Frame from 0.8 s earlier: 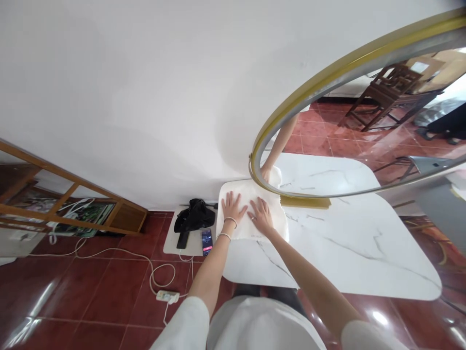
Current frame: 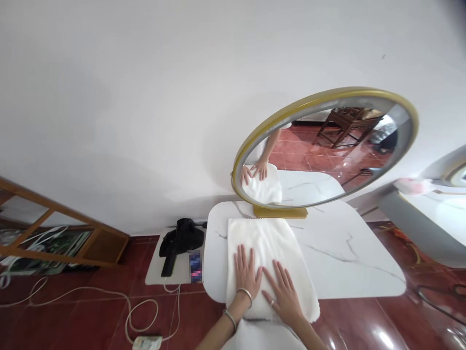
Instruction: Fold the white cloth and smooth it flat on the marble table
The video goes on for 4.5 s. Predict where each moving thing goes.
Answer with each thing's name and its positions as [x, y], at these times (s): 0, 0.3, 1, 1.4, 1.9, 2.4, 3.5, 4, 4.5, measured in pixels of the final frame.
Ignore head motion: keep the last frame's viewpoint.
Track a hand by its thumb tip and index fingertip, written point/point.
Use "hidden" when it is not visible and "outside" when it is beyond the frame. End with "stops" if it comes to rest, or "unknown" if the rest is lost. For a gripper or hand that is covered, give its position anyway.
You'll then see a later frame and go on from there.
white cloth with scalloped edges: [269, 264] [282, 267] [347, 234] [334, 140] [339, 145] [336, 144] [298, 150] [272, 203] [321, 134]
left hand: [259, 268]/[253, 249] [253, 240]/[253, 234] [349, 248]/[378, 242] [298, 100]/[289, 80] [381, 106]/[389, 90] [363, 99]/[362, 90] [267, 149]/[269, 127] [254, 210]/[260, 202] [285, 149]/[287, 126]
right hand: [265, 291]/[264, 270] [276, 287]/[277, 267] [302, 235]/[315, 215] [367, 102]/[386, 78] [382, 120]/[395, 102] [358, 115]/[378, 84] [293, 144]/[278, 135] unknown

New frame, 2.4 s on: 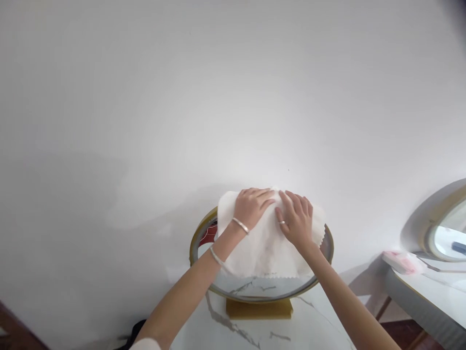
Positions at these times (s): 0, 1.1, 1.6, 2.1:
white cloth with scalloped edges: [268, 233] [243, 237] [244, 294] [258, 223]
left hand: [274, 201]/[274, 194] [220, 235]/[216, 218] [223, 306]/[231, 293] [234, 235]/[231, 217]
right hand: [279, 209]/[281, 192] [240, 230]/[226, 223] unknown

